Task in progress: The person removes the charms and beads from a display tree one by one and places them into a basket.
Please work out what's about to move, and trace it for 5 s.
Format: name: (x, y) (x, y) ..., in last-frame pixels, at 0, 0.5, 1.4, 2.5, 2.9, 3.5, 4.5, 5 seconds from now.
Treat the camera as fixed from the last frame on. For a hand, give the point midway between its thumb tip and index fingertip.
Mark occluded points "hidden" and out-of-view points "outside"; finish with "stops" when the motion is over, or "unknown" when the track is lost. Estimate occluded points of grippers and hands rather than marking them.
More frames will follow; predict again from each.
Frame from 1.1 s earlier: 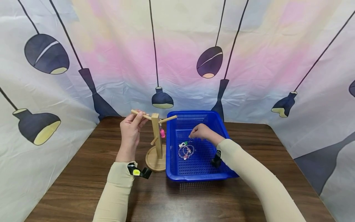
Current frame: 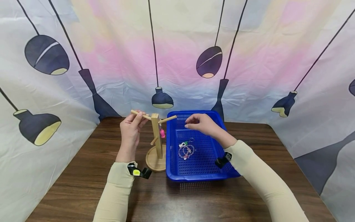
left hand: (137, 112) (137, 112) (138, 111) (149, 107) (151, 106) (134, 103) (137, 127) (138, 130)
right hand: (181, 125) (176, 120) (170, 118) (148, 133) (143, 134) stops

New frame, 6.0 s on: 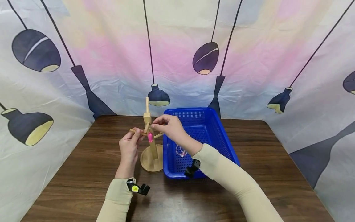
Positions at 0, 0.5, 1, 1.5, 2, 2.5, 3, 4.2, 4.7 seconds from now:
pink charm keychain: (150, 136) (150, 136) (151, 135) (148, 137) (147, 140) (147, 142) (147, 144) (147, 144) (152, 146)
right hand: (148, 125) (147, 125) (146, 125) (145, 126) (144, 128) (143, 130) (142, 132) (142, 133) (146, 134)

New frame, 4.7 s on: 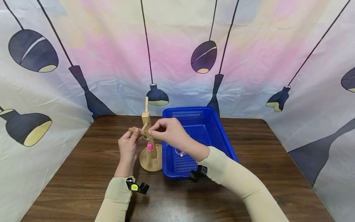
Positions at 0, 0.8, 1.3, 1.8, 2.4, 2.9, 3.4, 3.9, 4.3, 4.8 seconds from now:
pink charm keychain: (150, 146) (159, 146) (168, 146) (174, 147) (177, 147) stops
right hand: (144, 134) (155, 135) (164, 136) (170, 136) (174, 136) stops

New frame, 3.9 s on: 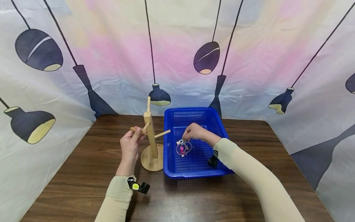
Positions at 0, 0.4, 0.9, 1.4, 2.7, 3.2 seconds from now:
right hand: (179, 139) (178, 139) (177, 138) (178, 139) (186, 138) unknown

